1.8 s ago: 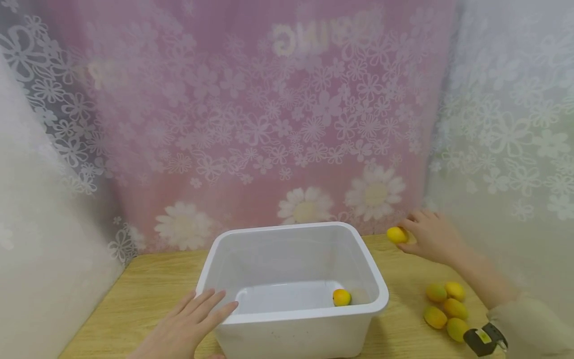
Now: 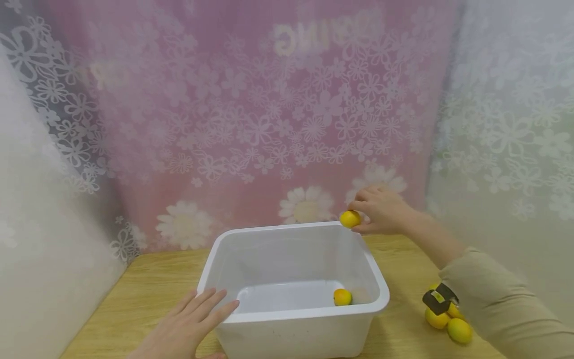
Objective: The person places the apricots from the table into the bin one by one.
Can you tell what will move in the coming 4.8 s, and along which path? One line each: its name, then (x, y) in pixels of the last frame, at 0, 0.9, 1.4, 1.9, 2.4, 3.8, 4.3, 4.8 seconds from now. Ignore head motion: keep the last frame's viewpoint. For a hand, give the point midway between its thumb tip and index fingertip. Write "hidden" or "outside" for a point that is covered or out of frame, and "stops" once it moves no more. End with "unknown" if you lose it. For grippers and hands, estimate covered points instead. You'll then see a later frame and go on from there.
yellow apricot: (350, 218) (336, 286) stops
yellow apricot with a green tinge: (436, 318) (436, 318) (436, 318) (436, 318) (436, 318) (435, 316) (423, 291) (417, 273)
right hand: (357, 221) (367, 226) (396, 236) (425, 255) (435, 291) (435, 316) (425, 293) (419, 273)

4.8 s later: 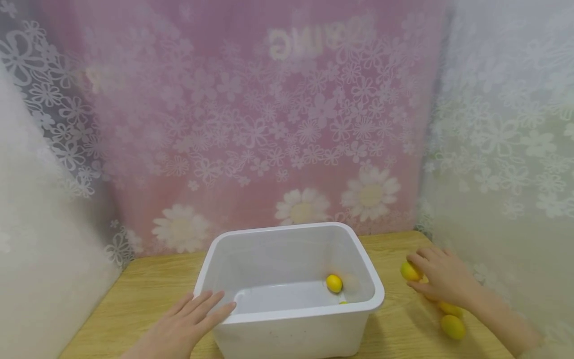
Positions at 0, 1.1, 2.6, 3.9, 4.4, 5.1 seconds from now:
yellow apricot with a green tinge: (411, 271) (380, 224) (247, 289) stops
right hand: (413, 272) (384, 225) (346, 223) (413, 251) (429, 272) (432, 286)

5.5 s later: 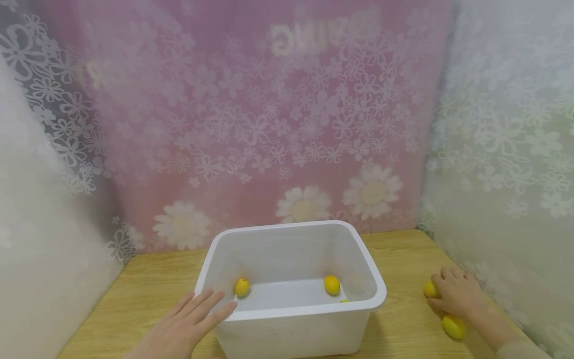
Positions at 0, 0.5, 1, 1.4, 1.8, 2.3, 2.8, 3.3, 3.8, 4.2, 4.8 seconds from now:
greenish-yellow apricot: (430, 289) (429, 289) (424, 276) (415, 263) (412, 248) (403, 233) (386, 215) (368, 204) (350, 213) (341, 218) (343, 296)
right hand: (434, 291) (432, 290) (426, 279) (417, 264) (415, 249) (406, 236) (389, 216) (372, 208) (355, 216) (348, 221) (370, 223)

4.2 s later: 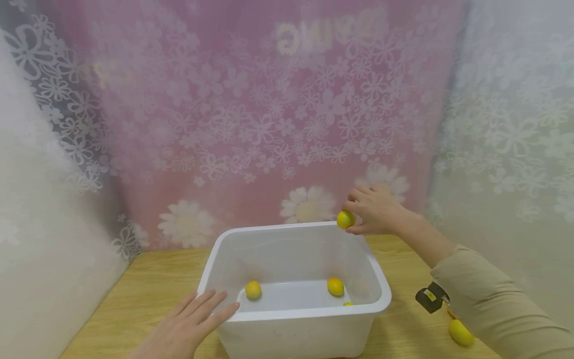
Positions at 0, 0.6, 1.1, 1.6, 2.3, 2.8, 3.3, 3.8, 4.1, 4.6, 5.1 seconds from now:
greenish-yellow apricot: (345, 219) (346, 299) stops
golden-yellow apricot: (458, 292) (458, 292) (458, 292) (458, 292) (458, 292) (458, 292) (456, 294) (462, 283) (457, 277) (437, 264) (422, 251)
right hand: (352, 222) (376, 225) (408, 238) (443, 260) (463, 283) (462, 289) (460, 292) (461, 283) (456, 278) (437, 265) (423, 251)

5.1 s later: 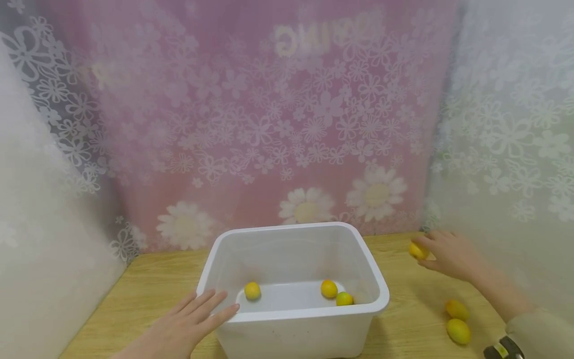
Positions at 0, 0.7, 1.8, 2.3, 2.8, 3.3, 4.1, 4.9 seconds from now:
golden-yellow apricot: (419, 250) (385, 224) (337, 283) stops
orange-yellow apricot: (457, 309) (457, 309) (457, 309) (457, 309) (457, 309) (457, 309) (456, 308) (440, 278)
right hand: (420, 251) (386, 227) (350, 227) (382, 234) (427, 266) (463, 300) (459, 310) (441, 281)

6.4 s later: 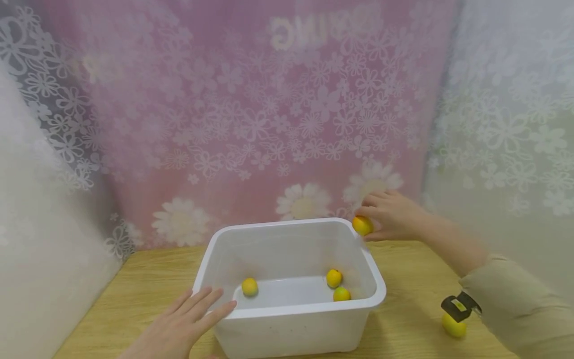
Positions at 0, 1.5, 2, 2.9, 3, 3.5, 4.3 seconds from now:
orange-yellow apricot: (362, 224) (331, 293) stops
oval yellow-green apricot: (454, 326) (454, 326) (454, 326) (454, 326) (454, 326) (452, 325) (434, 284)
right hand: (366, 229) (376, 231) (416, 259) (454, 322) (456, 325) (452, 327) (436, 285)

